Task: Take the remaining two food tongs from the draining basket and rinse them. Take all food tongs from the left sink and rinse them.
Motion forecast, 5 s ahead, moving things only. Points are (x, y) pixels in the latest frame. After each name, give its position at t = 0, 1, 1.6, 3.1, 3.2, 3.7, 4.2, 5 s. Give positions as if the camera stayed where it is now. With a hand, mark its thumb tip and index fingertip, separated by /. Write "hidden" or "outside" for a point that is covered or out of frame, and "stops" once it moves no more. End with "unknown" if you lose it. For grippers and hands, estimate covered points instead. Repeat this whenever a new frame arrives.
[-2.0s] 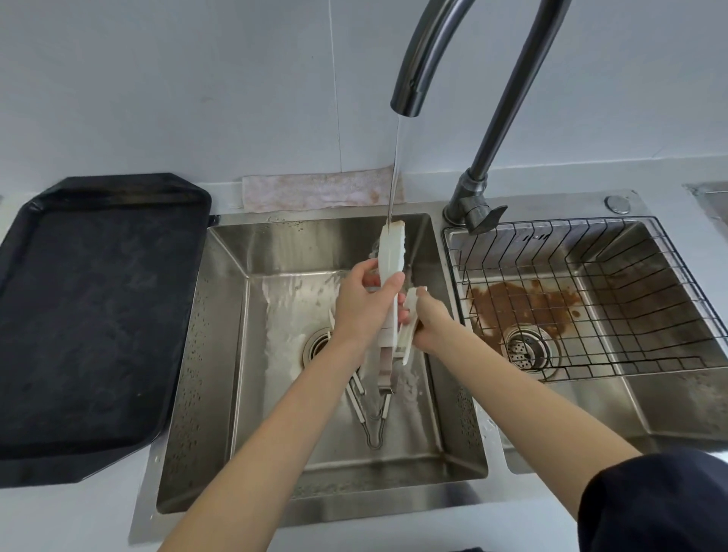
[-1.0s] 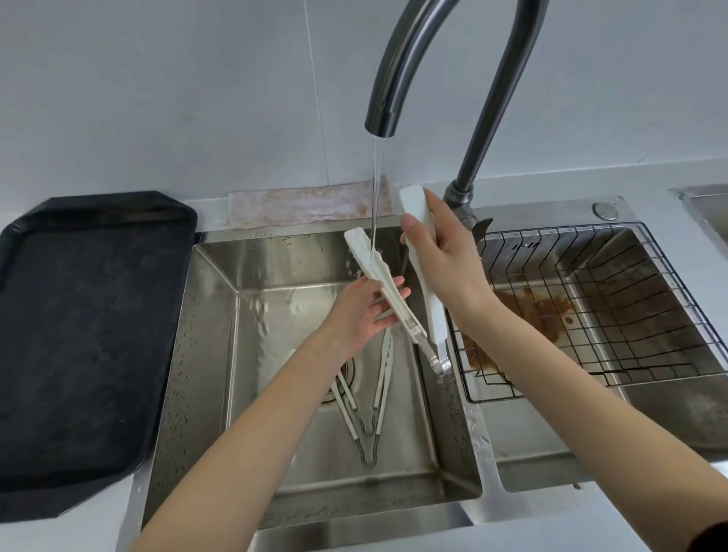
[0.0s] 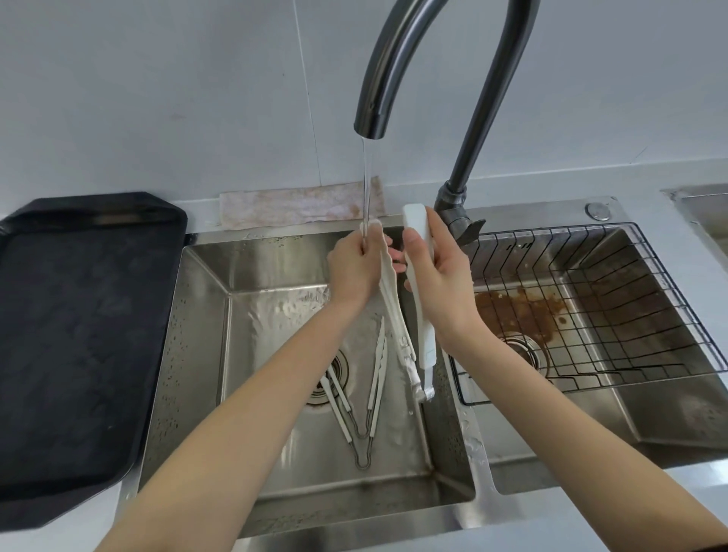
white food tongs: (407, 305) (374, 280) (386, 290) (354, 413) (355, 412) (357, 416) (355, 414) (345, 339)
pale greenish-white food tongs: (356, 402) (356, 402) (356, 402) (356, 402) (356, 402) (356, 402) (358, 392) (346, 302)
white food tongs: (357, 376) (357, 376) (357, 376) (357, 376) (357, 376) (357, 376) (357, 369) (345, 281)
left hand: (374, 219)/(386, 260) (336, 229)/(338, 217) (382, 253)/(367, 213) (327, 390)/(320, 376) (328, 386)/(322, 371) (344, 374)/(311, 366) (344, 374)/(324, 370) (333, 277)/(327, 276)
right hand: (406, 228)/(408, 208) (380, 173)/(367, 191) (395, 214)/(393, 192) (381, 376)/(396, 344) (381, 375)/(395, 344) (367, 368)/(400, 352) (366, 365)/(393, 353) (349, 260)/(359, 271)

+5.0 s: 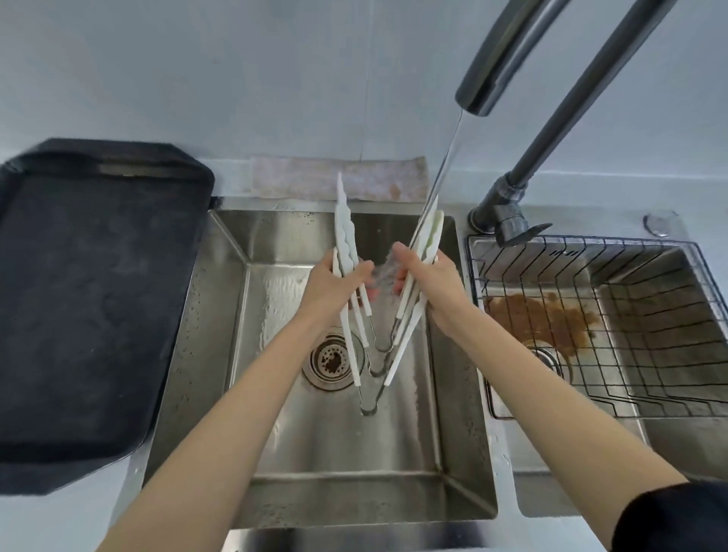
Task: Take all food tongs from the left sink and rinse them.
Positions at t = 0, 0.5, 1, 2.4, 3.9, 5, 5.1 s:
white food tongs: (377, 330) (380, 330) (386, 337) (425, 322) (402, 334) (397, 276) (397, 282)
pale greenish-white food tongs: (381, 290) (374, 292) (388, 301) (421, 312) (402, 309) (403, 248) (403, 256)
white food tongs: (382, 267) (372, 268) (389, 281) (422, 299) (403, 287) (408, 227) (407, 238)
dark metal faucet handle: (522, 233) (522, 233) (522, 233) (522, 233) (524, 218) (527, 224) (527, 224)
left hand: (370, 262)/(364, 260) (358, 271)/(356, 266) (382, 279)/(370, 253) (433, 214)/(428, 175) (368, 244)/(372, 222) (395, 274)/(397, 261) (389, 285)/(394, 271)
right hand: (391, 245)/(401, 258) (394, 202)/(399, 195) (439, 216)/(432, 207) (478, 259)/(484, 249) (546, 203)/(533, 206) (427, 249)/(433, 237) (421, 264)/(424, 257)

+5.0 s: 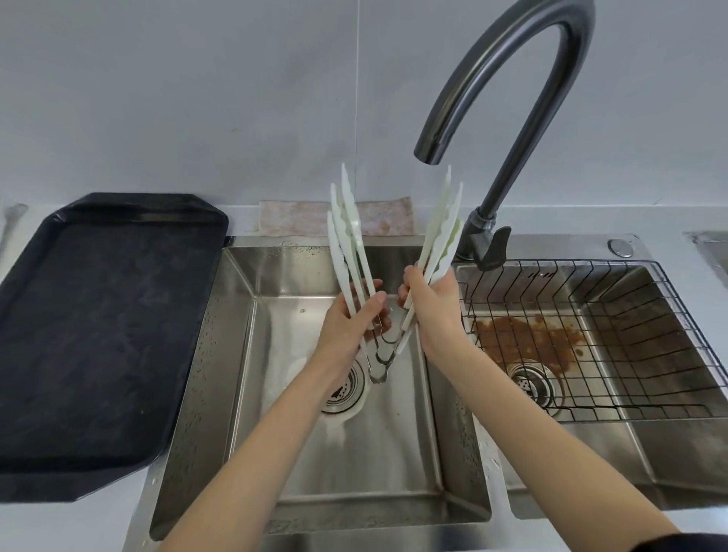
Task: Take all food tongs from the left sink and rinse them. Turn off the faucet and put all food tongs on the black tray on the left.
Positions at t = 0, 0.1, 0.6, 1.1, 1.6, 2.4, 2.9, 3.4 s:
white food tongs: (384, 296) (386, 302) (369, 347) (280, 327) (153, 301) (154, 314) (156, 318) (148, 312)
pale greenish-white food tongs: (389, 273) (390, 281) (371, 328) (284, 306) (157, 280) (157, 298) (158, 296) (151, 290)
white food tongs: (391, 255) (392, 265) (373, 312) (286, 286) (160, 263) (160, 280) (162, 278) (155, 271)
left hand: (382, 294)/(384, 283) (379, 305)/(382, 293) (363, 346)/(362, 335) (268, 323)/(267, 313) (147, 296)/(145, 291) (148, 301)/(128, 301) (127, 292)/(129, 298) (121, 284)/(120, 282)
right hand: (408, 273)/(412, 263) (405, 287)/(407, 281) (385, 332)/(392, 332) (297, 305)/(302, 319) (179, 277)/(223, 264) (161, 285)/(216, 241) (174, 274)/(199, 247) (162, 270)/(193, 247)

